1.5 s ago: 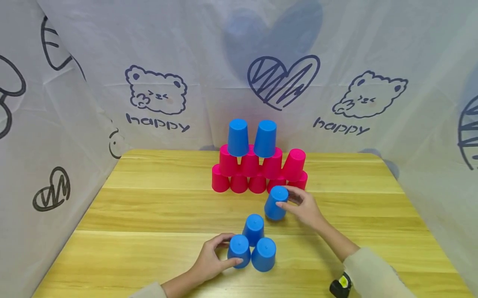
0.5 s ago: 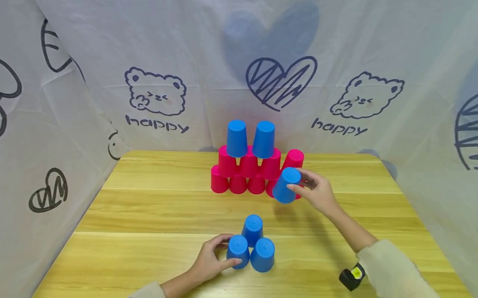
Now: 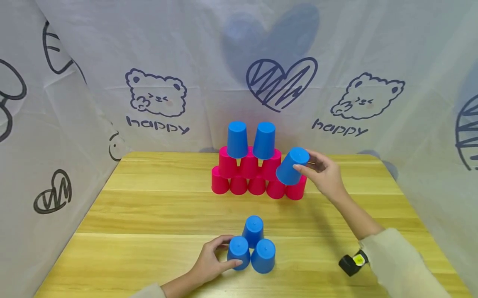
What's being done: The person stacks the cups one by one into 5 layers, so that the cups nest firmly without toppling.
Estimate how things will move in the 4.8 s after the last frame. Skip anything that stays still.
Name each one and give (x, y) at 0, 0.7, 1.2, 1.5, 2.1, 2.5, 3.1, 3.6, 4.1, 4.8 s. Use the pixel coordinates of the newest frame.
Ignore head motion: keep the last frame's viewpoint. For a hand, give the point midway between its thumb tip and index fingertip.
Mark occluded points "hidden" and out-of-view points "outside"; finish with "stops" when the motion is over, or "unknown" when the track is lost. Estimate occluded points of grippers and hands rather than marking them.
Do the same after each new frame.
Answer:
blue plastic cup: (292, 166) (292, 148) (291, 143) stops
blue plastic cup: (238, 252) (239, 252) (239, 252) (239, 252) (235, 249) (230, 234) (227, 217) (229, 209) (230, 202) (232, 184)
right hand: (294, 157) (293, 139) (290, 134) (289, 133) (288, 134) (292, 132) (306, 146) (293, 181) (274, 227) (264, 243)

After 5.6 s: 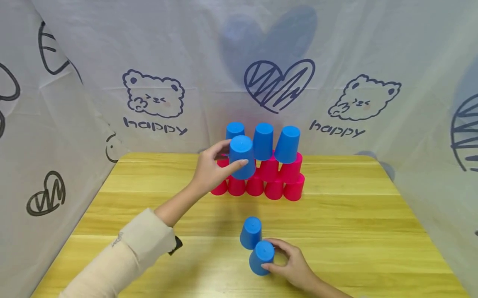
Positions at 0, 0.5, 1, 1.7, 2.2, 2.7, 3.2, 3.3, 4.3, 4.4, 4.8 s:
blue plastic cup: (242, 157) (242, 140) (244, 126) (246, 118) (247, 114) stops
blue plastic cup: (261, 257) (262, 258) (266, 256) (281, 226) (287, 197) (295, 156) (292, 119) (291, 116) (281, 114) stops
left hand: (239, 152) (240, 134) (242, 120) (243, 112) (245, 109) unknown
right hand: (261, 245) (261, 245) (264, 242) (280, 214) (287, 187) (296, 147) (292, 108) (291, 106) (281, 104) stops

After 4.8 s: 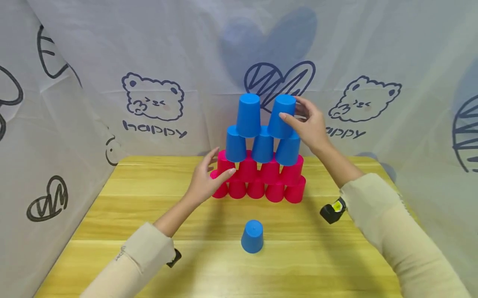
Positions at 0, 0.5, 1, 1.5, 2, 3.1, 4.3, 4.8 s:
blue plastic cup: (252, 236) (252, 236) (252, 236) (253, 236) (253, 236) (250, 221) (237, 176) (248, 152)
left hand: (225, 157) (227, 203) (243, 219) (250, 225) (252, 226) (247, 209) (232, 165) (242, 143)

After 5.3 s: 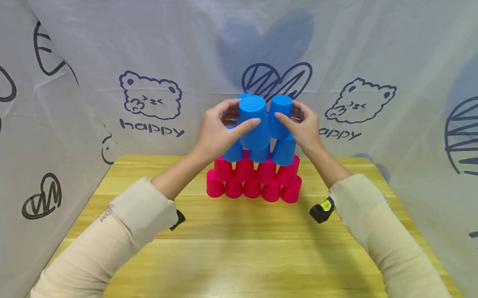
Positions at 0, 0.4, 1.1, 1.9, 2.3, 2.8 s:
blue plastic cup: (254, 123) (260, 106) (261, 82) (265, 77) stops
left hand: (248, 113) (256, 96) (258, 72) (261, 67) stops

